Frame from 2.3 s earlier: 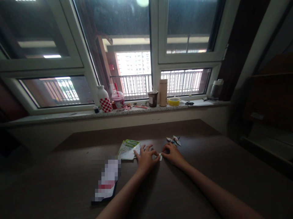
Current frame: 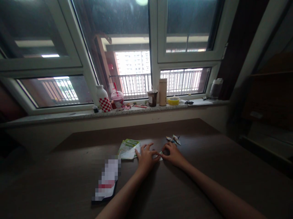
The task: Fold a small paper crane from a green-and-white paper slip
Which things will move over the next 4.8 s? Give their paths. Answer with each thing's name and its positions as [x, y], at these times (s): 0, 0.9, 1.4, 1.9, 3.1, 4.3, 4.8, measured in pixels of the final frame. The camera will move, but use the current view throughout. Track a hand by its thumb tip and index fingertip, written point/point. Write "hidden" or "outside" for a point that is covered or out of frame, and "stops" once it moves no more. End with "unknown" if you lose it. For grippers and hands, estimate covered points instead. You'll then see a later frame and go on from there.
right hand: [160, 154]/[162, 152] [162, 152]/[162, 150] [163, 149]/[162, 149] [162, 150]/[162, 149] [162, 148]/[162, 148] [162, 159]/[161, 151] [162, 154]/[161, 151]

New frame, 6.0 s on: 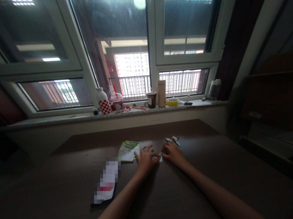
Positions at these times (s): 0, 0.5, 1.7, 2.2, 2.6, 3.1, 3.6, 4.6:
right hand: [163, 153]/[163, 151] [162, 151]/[162, 151] [162, 159]/[162, 152] [162, 158]/[162, 153] [162, 158]/[162, 153] [163, 152]/[162, 152] [164, 152]/[161, 150] [164, 161]/[160, 160]

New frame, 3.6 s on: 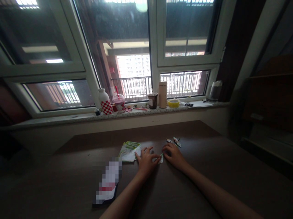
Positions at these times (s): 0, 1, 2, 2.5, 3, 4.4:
right hand: [165, 153]/[162, 151] [164, 162]/[161, 161] [162, 159]/[161, 160] [160, 158]/[161, 158] [160, 157]/[162, 157] [159, 158]/[160, 156]

